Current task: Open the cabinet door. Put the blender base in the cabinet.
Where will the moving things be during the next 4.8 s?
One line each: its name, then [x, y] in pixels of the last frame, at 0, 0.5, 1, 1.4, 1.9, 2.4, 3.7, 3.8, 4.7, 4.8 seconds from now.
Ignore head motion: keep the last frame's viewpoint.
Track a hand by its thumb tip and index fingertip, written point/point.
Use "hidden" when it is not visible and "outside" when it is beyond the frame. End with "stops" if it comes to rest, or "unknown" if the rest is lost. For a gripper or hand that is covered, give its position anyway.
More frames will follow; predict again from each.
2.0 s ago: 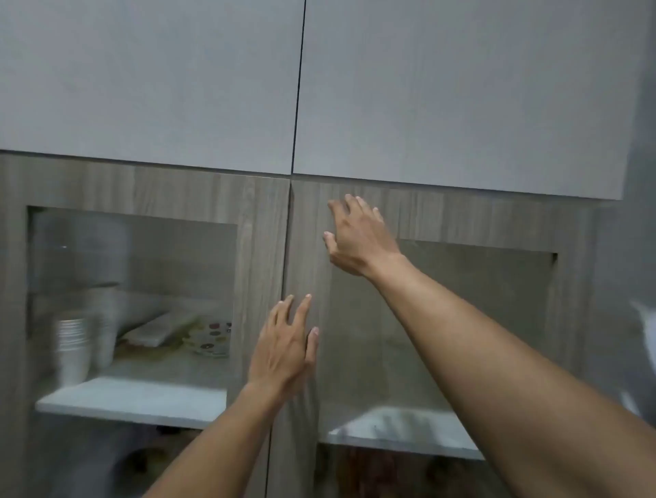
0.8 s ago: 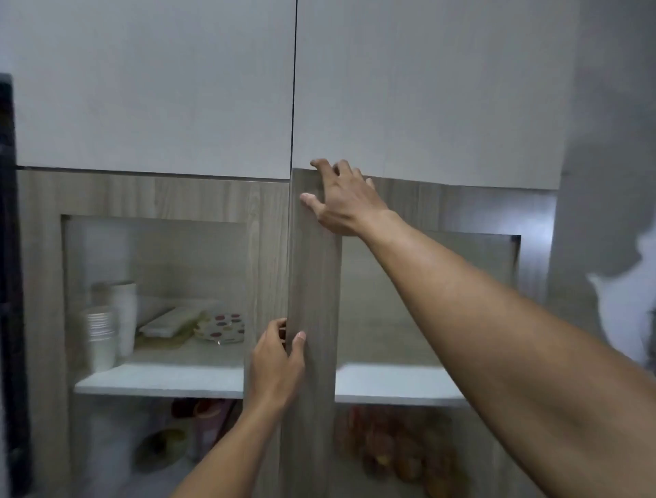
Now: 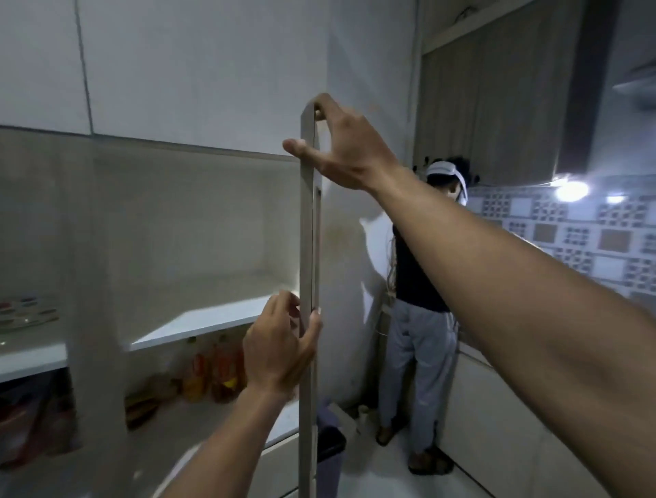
wood-framed glass cabinet door: [310, 349] [384, 340] [410, 310] [418, 305] [426, 306] [434, 314] hidden hidden hidden hidden
left hand: [318, 309]/[301, 314] [464, 304]/[416, 253] [514, 286]/[466, 246] [522, 282]/[476, 244] [519, 274]/[475, 242] [376, 267]/[348, 245] outside outside outside outside
right hand: [286, 143]/[312, 124] [455, 157]/[457, 127] [514, 171]/[509, 142] [518, 176]/[516, 147] [519, 177]/[511, 151] [410, 219]/[402, 199] outside outside outside outside

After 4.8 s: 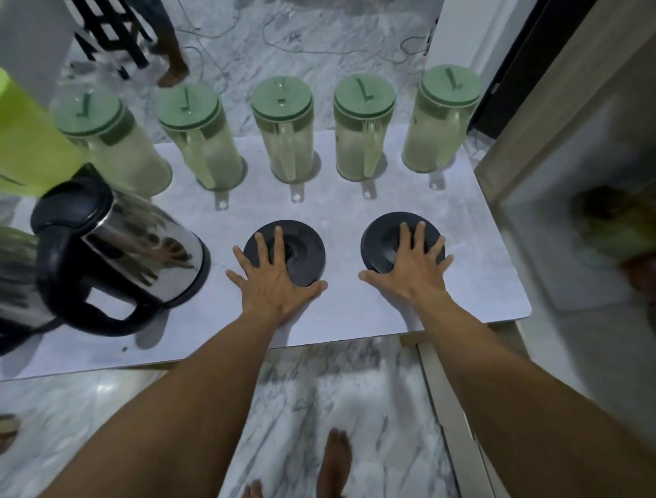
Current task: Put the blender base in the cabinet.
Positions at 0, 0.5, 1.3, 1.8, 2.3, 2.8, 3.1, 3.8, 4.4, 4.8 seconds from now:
round black kettle base: [285, 254] [288, 254] [293, 257] [295, 261] [289, 254] [287, 230] [291, 211] hidden hidden hidden
round black kettle base: [402, 244] [401, 242] [396, 247] [394, 241] [394, 236] [418, 222] [464, 213] hidden hidden hidden
left hand: [328, 281]/[275, 228] [326, 284]/[280, 242] [330, 290]/[285, 242] [331, 293]/[287, 245] [326, 288]/[283, 239] [328, 274]/[284, 216] [334, 274]/[290, 193] unknown
right hand: [360, 272]/[407, 224] [367, 270]/[410, 233] [367, 282]/[410, 239] [369, 278]/[403, 233] [371, 273]/[402, 229] [384, 260]/[429, 212] [415, 261]/[480, 210] unknown

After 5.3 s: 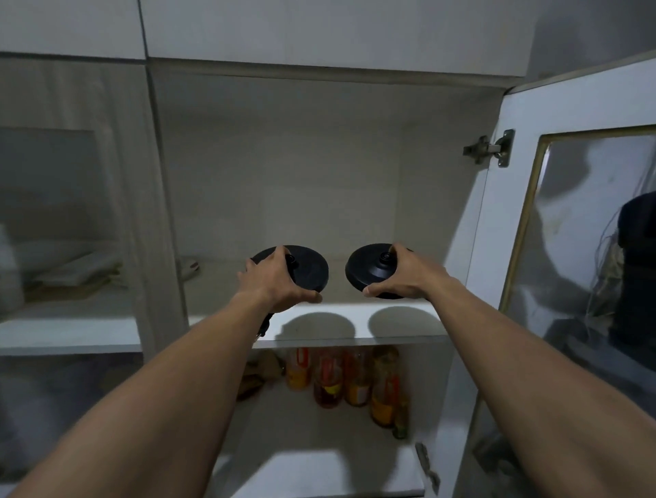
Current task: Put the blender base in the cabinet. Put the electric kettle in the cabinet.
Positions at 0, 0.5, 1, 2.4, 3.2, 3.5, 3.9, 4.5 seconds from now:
round black kettle base: [291, 270] [313, 268] stops
round black kettle base: [380, 269] [374, 269] [362, 267] stops
left hand: [323, 296]/[291, 259] [339, 284]/[309, 260] [334, 282]/[311, 263] [337, 256]/[311, 236] [321, 268]/[292, 239] [222, 343]/[182, 294] outside unknown
right hand: [362, 292]/[387, 256] [361, 283]/[381, 259] [349, 278]/[368, 258] [356, 254]/[375, 238] [336, 260]/[358, 245] [262, 319]/[297, 287] outside unknown

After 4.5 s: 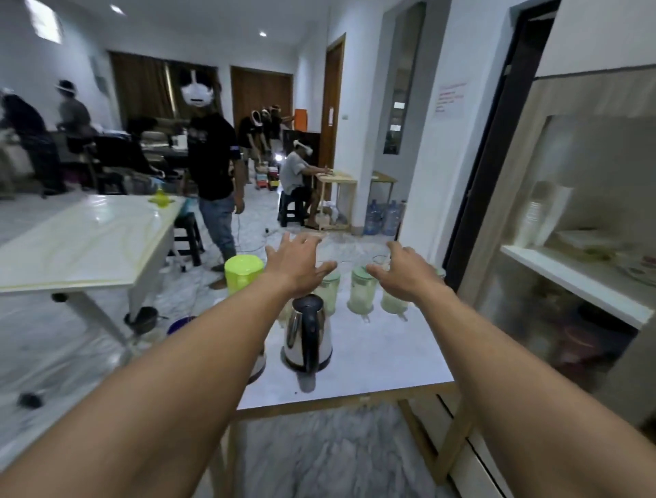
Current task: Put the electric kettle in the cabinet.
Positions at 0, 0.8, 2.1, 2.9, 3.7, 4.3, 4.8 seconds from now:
steel electric kettle with silver-rimmed lid: [256, 359] [232, 327] [233, 305] [312, 261] outside outside outside
steel electric kettle with black lid: [308, 334] [292, 322] [298, 304] [406, 297] outside outside outside
left hand: [336, 259]/[318, 236] [244, 337]/[228, 325] [240, 315]/[237, 324] [333, 256]/[332, 265] outside outside outside
right hand: [368, 263]/[390, 243] [295, 327]/[313, 314] [306, 312]/[309, 319] [427, 290]/[432, 304] outside outside outside

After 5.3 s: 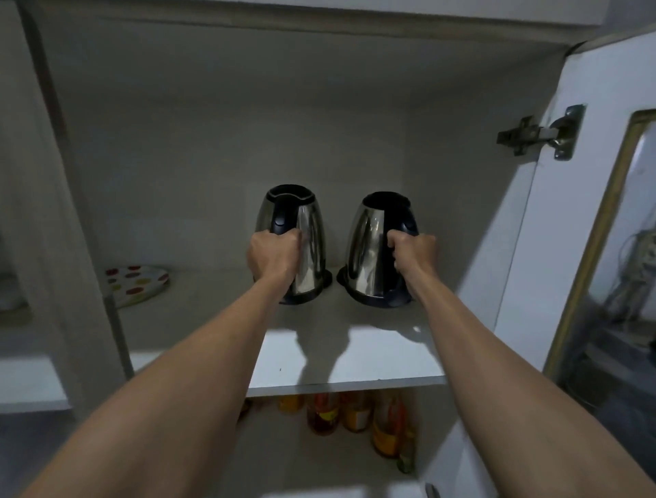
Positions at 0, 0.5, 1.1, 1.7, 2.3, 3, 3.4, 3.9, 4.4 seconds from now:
steel electric kettle with silver-rimmed lid: [291, 243] [300, 231] [301, 238] stops
steel electric kettle with black lid: [382, 249] [372, 235] [365, 238] [363, 240] [364, 241] [370, 240] stops
left hand: [295, 232]/[292, 244] [303, 221]/[304, 232] [306, 228]/[308, 236] [312, 224]/[314, 231] [315, 223]/[316, 231] [321, 220]/[321, 233] [331, 219]/[326, 234] [332, 218]/[324, 225] [336, 220]/[319, 229]
right hand: [385, 242]/[393, 249] [375, 230]/[382, 238] [367, 231]/[370, 240] [367, 233]/[370, 238] [370, 232]/[374, 238] [375, 233]/[378, 240] [374, 232]/[376, 238] [376, 222]/[392, 229] [377, 222]/[390, 229]

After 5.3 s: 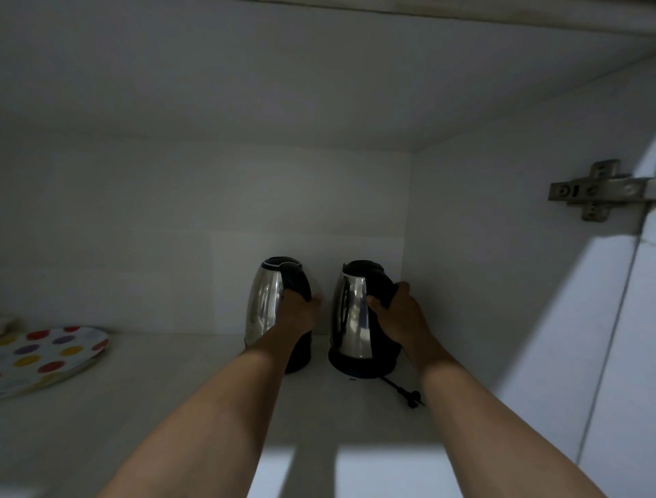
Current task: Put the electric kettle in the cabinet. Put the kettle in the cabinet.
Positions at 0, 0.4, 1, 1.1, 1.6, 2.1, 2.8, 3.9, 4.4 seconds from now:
left hand: [319, 295]/[296, 295] [307, 288]/[278, 279] [82, 372]/[82, 318] outside unknown
right hand: [368, 296]/[391, 295] [364, 297]/[394, 276] [199, 359]/[269, 309] [72, 420]/[187, 346] unknown

